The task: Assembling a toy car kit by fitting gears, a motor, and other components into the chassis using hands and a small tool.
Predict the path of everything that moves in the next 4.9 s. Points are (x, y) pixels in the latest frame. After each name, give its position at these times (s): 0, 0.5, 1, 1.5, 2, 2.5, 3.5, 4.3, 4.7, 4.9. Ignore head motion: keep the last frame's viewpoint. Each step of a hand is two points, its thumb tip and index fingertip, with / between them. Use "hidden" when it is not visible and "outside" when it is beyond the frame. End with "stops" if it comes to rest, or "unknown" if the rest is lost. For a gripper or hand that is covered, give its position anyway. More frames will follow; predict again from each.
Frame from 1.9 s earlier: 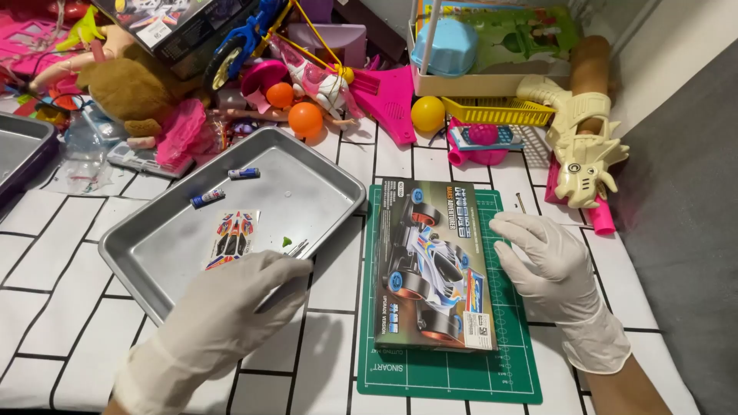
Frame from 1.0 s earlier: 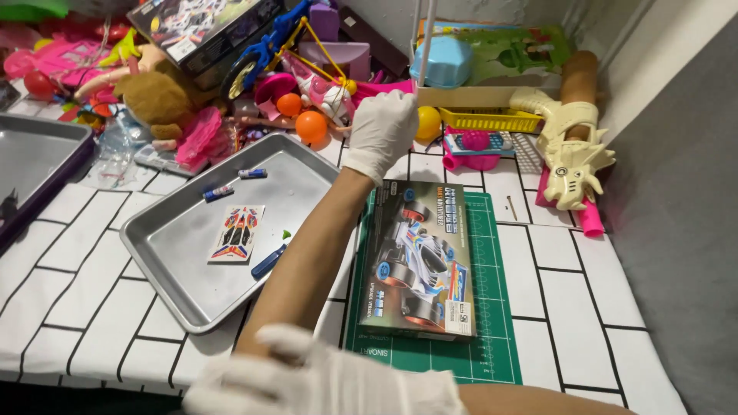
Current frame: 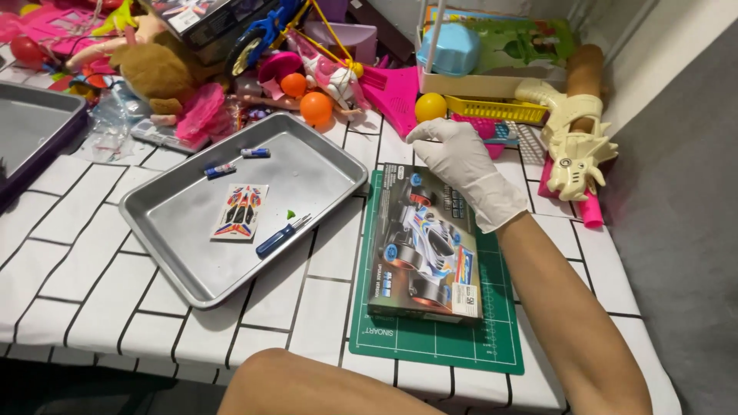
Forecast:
printed toy car box lid: (426, 242) (426, 242) (421, 224) (419, 217) (458, 251) (443, 255) (427, 235) (429, 245) (424, 255) (423, 260)
left hand: (675, 349)/(702, 343) (392, 245)/(388, 262) (291, 237)/(291, 234) (353, 228)/(359, 190) (396, 226)/(382, 190) (377, 314)/(414, 200) (346, 291)/(402, 196) (376, 307)/(420, 250) (386, 233)/(370, 214) (385, 232)/(360, 225)
right hand: (415, 145)/(406, 135) (448, 227)/(439, 203) (448, 319)/(410, 237) (463, 289)/(406, 234) (501, 275)/(468, 228) (453, 333)/(415, 222) (434, 300)/(396, 206) (488, 330)/(462, 209) (494, 325)/(456, 213) (486, 328)/(455, 218)

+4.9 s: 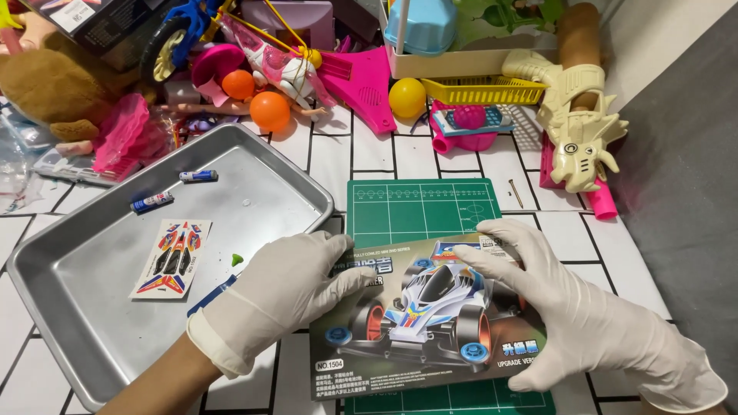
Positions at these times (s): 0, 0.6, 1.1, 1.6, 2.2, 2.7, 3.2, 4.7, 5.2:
printed toy car box lid: (424, 314) (414, 311) (420, 310) (419, 313) (433, 305) (433, 252) (562, 58) (533, 47) (533, 47)
plain cardboard box base: hidden hidden hidden hidden (299, 322) (299, 322) (299, 322) (410, 309) (430, 304)
black toy car chassis with motor: hidden hidden hidden hidden hidden hidden (431, 282) (431, 282) (447, 278)
red toy car body shell: hidden hidden hidden hidden hidden (344, 299) (344, 299) (344, 299) (360, 283)
blue and orange sticker sheet: hidden hidden hidden hidden hidden hidden (454, 313) (454, 313) (475, 312)
left hand: (372, 277)/(340, 265) (377, 269)/(342, 258) (380, 262)/(339, 253) (375, 252)/(343, 247) (351, 204)/(365, 186) (326, 163)/(346, 162) (343, 212)/(351, 185) (314, 270)/(285, 261) (324, 281)/(306, 296)
right hand: (509, 386)/(458, 254) (502, 380)/(458, 257) (497, 383)/(456, 257) (489, 377)/(457, 255) (519, 384)/(474, 236) (540, 275)/(540, 209) (650, 124)/(618, 121) (484, 252)/(473, 227) (491, 229)/(491, 245)

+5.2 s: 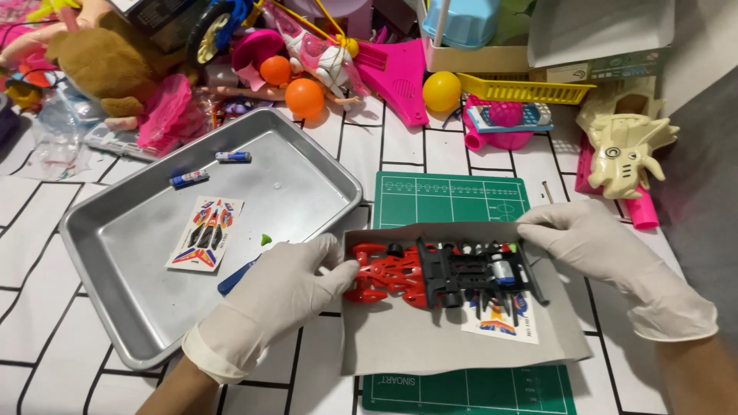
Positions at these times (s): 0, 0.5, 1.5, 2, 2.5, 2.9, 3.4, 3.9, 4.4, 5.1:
plain cardboard box base: (459, 300) (415, 261) (122, 188) (152, 171) (131, 160) (238, 177) (468, 252) (480, 268) stops
black toy car chassis with motor: (475, 277) (454, 234) (224, 193) (288, 206) stops
red toy car body shell: (387, 274) (348, 220) (156, 246) (210, 250) stops
blue and orange sticker sheet: (500, 314) (468, 284) (197, 157) (220, 168) (249, 178) (249, 178) (249, 178) (249, 178) (262, 169) (172, 218)
left hand: (351, 270)/(332, 284) (314, 219)/(325, 221) (47, 220)/outside (111, 250)/(68, 250) (78, 254)/(24, 267) (114, 206)/(85, 149) (393, 217)/(369, 169) (356, 199)/(358, 196) (249, 181)/(237, 191) (162, 197)/(155, 153)
right hand: (521, 232)/(521, 248) (542, 194)/(539, 216) (535, 196)/(517, 201) (536, 197)/(518, 201) (538, 201)/(520, 203) (534, 218)/(524, 186) (554, 217)/(533, 196) (541, 214)/(532, 206) (537, 211)/(530, 180) (530, 238)/(527, 163)

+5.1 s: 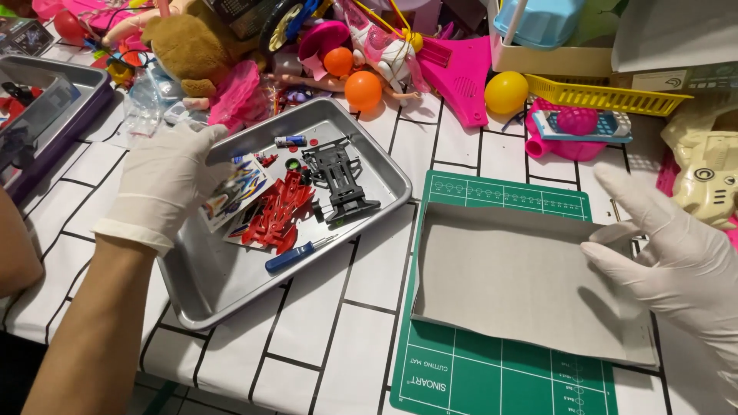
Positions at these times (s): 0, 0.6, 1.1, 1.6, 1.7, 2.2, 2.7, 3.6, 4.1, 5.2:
plain cardboard box base: (530, 282) (530, 282) (530, 282) (530, 282) (530, 282) (530, 282) (530, 282) (530, 282) (520, 272) (554, 206)
black toy car chassis with motor: (339, 180) (339, 178) (337, 183) (324, 187) (323, 188) (331, 188) (331, 181) (300, 146) (256, 185) (256, 206)
blue and orange sticker sheet: (234, 191) (215, 189) stops
left hand: (227, 171)/(226, 130) (313, 225)/(338, 188) (307, 216)/(338, 184) (308, 211)/(300, 203) (304, 214)/(307, 203) (286, 235)/(294, 219) (310, 227)/(330, 189) (271, 121)/(283, 91) (247, 132)/(261, 119) (256, 184)/(264, 159)
right hand: (592, 255)/(600, 172) (573, 277)/(556, 238) (574, 274)/(558, 237) (573, 273)/(560, 236) (574, 271)/(560, 236) (573, 265)/(561, 237) (578, 266)/(563, 235) (574, 274)/(558, 237) (560, 358)/(540, 336) (606, 272)/(586, 260)

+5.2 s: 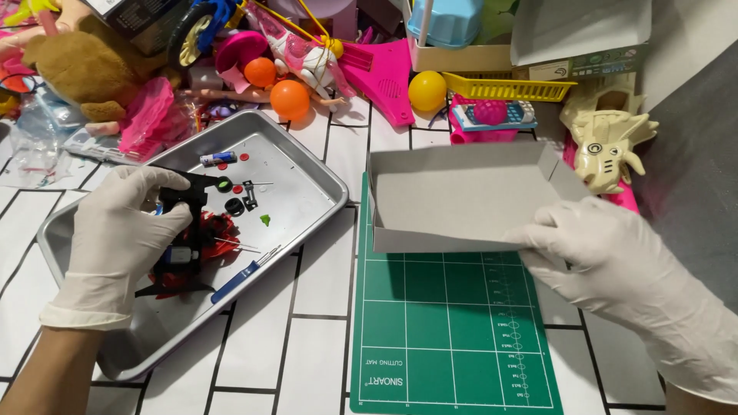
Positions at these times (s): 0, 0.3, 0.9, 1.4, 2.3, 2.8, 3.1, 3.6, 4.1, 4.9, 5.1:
plain cardboard box base: (473, 198) (550, 62) (510, 53) (470, 45) stops
left hand: (178, 213)/(184, 185) (180, 211)/(190, 184) (184, 210)/(198, 181) (190, 214)/(195, 181) (177, 223)/(182, 200) (173, 241)/(189, 226) (180, 260)/(191, 241) (175, 261)/(190, 244) (184, 260)/(192, 240) (180, 265)/(184, 245) (179, 268)/(187, 242)
right hand: (527, 251)/(510, 242) (606, 112)/(581, 92) unknown

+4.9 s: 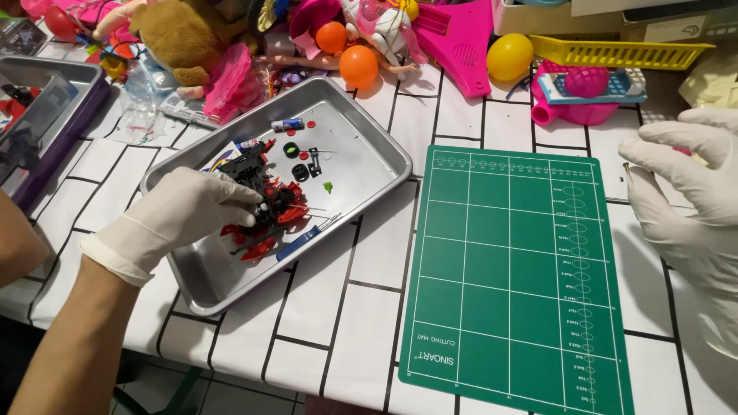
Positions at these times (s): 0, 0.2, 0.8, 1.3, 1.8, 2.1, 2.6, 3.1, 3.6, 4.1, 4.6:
black toy car chassis with motor: (254, 194) (255, 195) (256, 198) (243, 191) (265, 147) (367, 168) (495, 231) (489, 231) (494, 233) (492, 239) (491, 239)
left hand: (252, 221)/(256, 204) (251, 224)/(259, 201) (256, 220)/(256, 197) (242, 211)/(241, 196) (271, 181)/(272, 161) (369, 201)/(356, 196) (488, 253)/(479, 257) (501, 260)/(492, 251) (480, 265)/(493, 226) (480, 256)/(472, 220) (482, 256)/(476, 213)
right hand: (641, 160)/(625, 145) (632, 165)/(611, 148) (480, 174)/(466, 163) (353, 163)/(353, 154) (264, 188)/(268, 186) (369, 205)/(355, 207) (526, 252)/(510, 236) (525, 254)/(515, 219) (504, 261)/(495, 241) (526, 218)/(515, 201) (489, 221)/(492, 217)

